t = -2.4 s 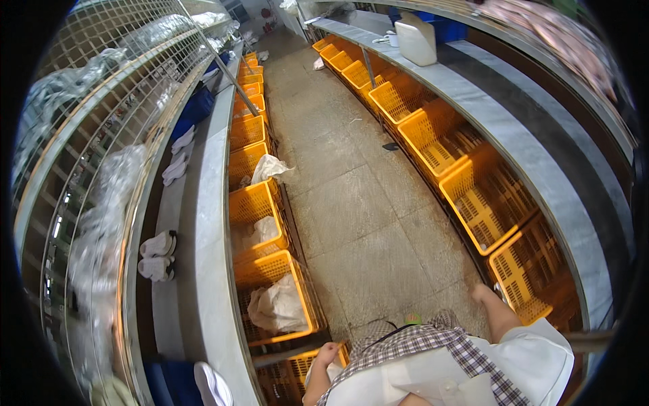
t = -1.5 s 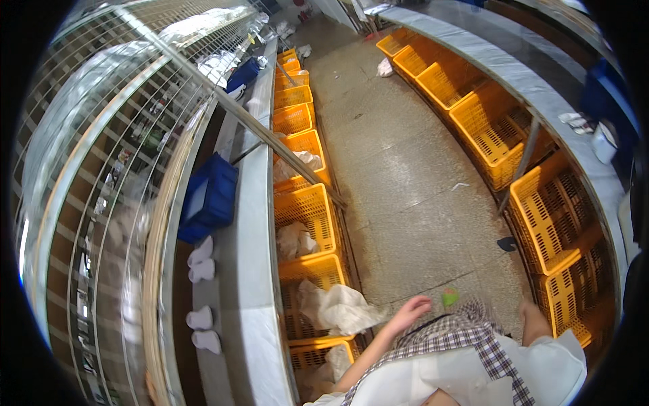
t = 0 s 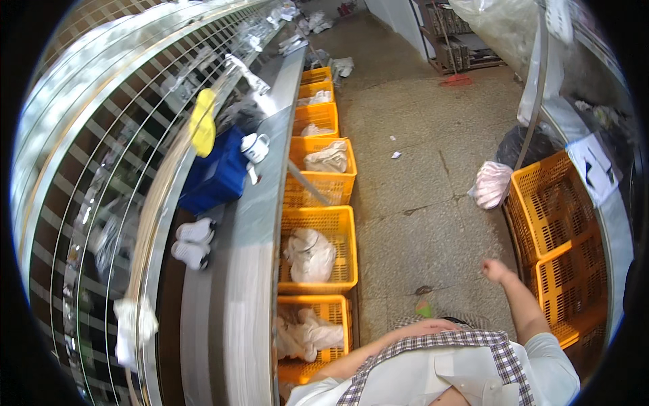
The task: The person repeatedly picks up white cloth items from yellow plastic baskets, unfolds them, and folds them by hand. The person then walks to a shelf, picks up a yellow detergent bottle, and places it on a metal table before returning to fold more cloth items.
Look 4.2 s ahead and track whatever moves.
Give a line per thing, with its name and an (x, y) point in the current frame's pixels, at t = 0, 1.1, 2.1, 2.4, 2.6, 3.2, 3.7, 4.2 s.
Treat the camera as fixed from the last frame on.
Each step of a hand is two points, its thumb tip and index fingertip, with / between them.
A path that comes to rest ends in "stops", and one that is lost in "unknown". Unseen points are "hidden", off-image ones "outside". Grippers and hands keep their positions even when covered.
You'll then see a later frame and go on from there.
left hand: (446, 332)/(457, 331) (373, 127)/(372, 130) (467, 61)/(467, 63) (509, 59)/(509, 61) (527, 67)/(527, 69) (579, 95)/(577, 95) (618, 137)/(618, 140) unknown
right hand: (485, 272)/(485, 269) (456, 110)/(459, 114) (505, 92)/(507, 97) (505, 105)/(504, 109) (519, 106)/(517, 109) (576, 115)/(575, 119) (594, 143)/(593, 146) unknown

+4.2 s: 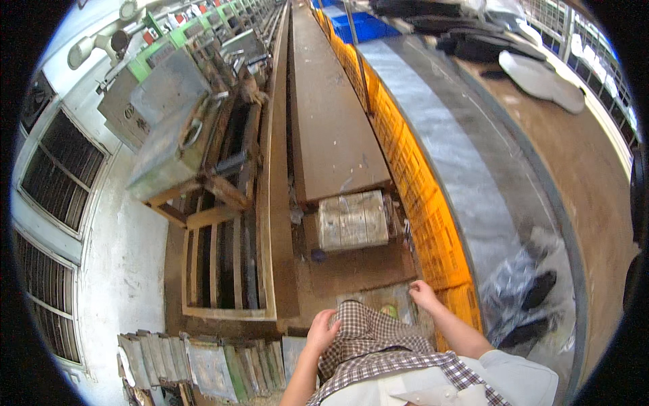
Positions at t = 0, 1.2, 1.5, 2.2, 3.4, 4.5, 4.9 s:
left hand: (341, 322)/(335, 312) (323, 57)/(326, 59) (313, 36)/(315, 36) (297, 13)/(299, 14) (287, 17)/(287, 19) outside outside
right hand: (410, 292)/(412, 286) (375, 105)/(379, 106) (355, 81)/(359, 84) (322, 37)/(323, 39) (310, 12)/(310, 13) outside outside

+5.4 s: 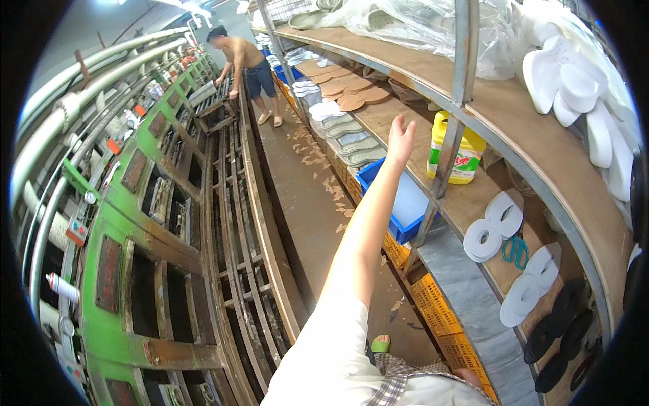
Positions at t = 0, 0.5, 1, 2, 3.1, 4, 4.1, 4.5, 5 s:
yellow detergent pump bottle: (458, 149) (457, 155) (395, 155) hidden hidden hidden hidden hidden hidden
left hand: (414, 125)/(401, 115) (445, 126)/(442, 121) (394, 126)/(380, 123) unknown
right hand: (453, 376)/(455, 375) (441, 376)/(442, 376) (436, 383)/(436, 379) unknown

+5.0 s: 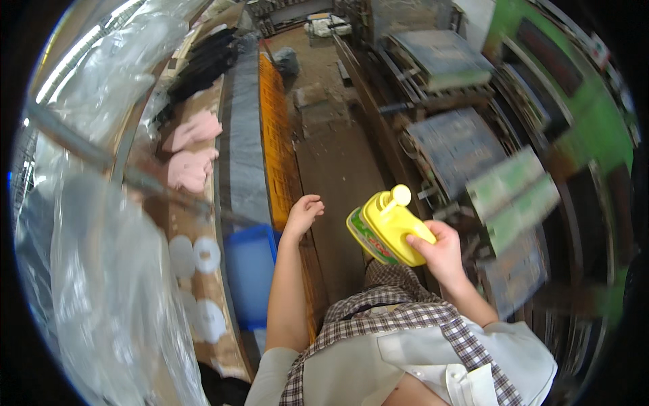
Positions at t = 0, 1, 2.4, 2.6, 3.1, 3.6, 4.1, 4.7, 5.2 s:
yellow detergent pump bottle: (387, 229) (311, 37) (308, 18) (308, 14) (308, 4) (277, 5) (240, 15) (200, 36) (162, 58)
left hand: (319, 205)/(318, 201) (289, 88)/(288, 91) (277, 49)/(276, 51) (274, 56)/(274, 59) (293, 11)/(294, 11) (273, 5)/(273, 4) (239, 11)/(238, 9) (205, 35)/(202, 35) (181, 55)/(179, 56)
right hand: (406, 237)/(409, 233) (316, 35)/(319, 36) (310, 18)/(314, 19) (310, 12)/(312, 13) (310, 2)/(311, 2) (279, 4)/(280, 4) (242, 14)/(242, 14) (200, 34)/(199, 35) (160, 56)/(160, 57)

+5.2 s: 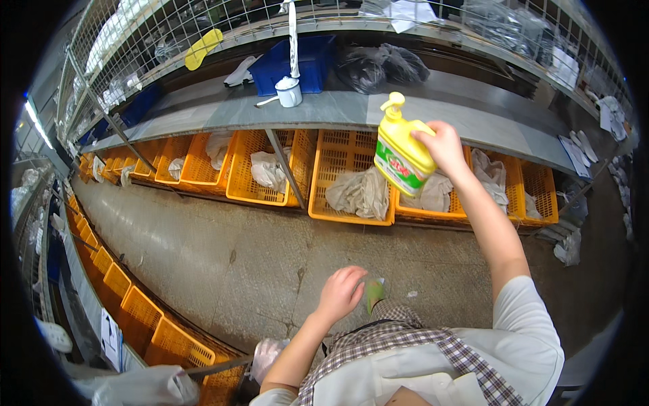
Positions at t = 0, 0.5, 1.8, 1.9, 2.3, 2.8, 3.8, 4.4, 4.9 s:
yellow detergent pump bottle: (404, 152) (349, 88) (332, 78) (336, 78) (349, 78) stops
left hand: (361, 286)/(364, 273) (312, 156)/(312, 141) (325, 55)/(326, 47) (330, 57)/(330, 49) (338, 52)/(337, 45) (342, 50)/(340, 41) (340, 51)/(337, 43) stops
right hand: (413, 133)/(419, 133) (348, 66)/(357, 69) (335, 59)/(337, 52) (336, 59)/(338, 53) (347, 55)/(348, 49) (352, 52)/(353, 47) (352, 56)/(353, 49) (350, 57)/(351, 50) (347, 61)/(347, 57)

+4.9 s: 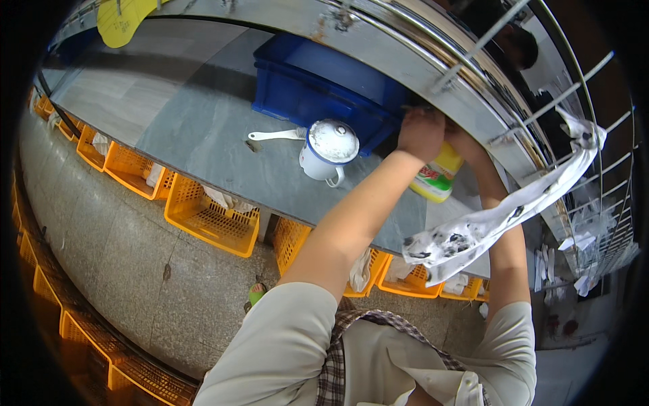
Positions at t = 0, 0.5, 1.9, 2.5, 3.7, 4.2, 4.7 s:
yellow detergent pump bottle: (437, 173) (436, 170) (436, 161) (436, 162) (456, 199) (327, 315) (71, 183)
left hand: (439, 129)/(440, 109) (440, 125)/(438, 108) (440, 123)/(437, 106) (441, 130)/(440, 113) (270, 301)/(271, 289) (176, 376)/(172, 366) (112, 345)/(109, 339)
right hand: (435, 133)/(434, 119) (441, 130)/(443, 117) (438, 130)/(436, 117) (449, 139)/(449, 126) (463, 161)/(465, 154) (349, 282)/(365, 289) (64, 166)/(78, 159)

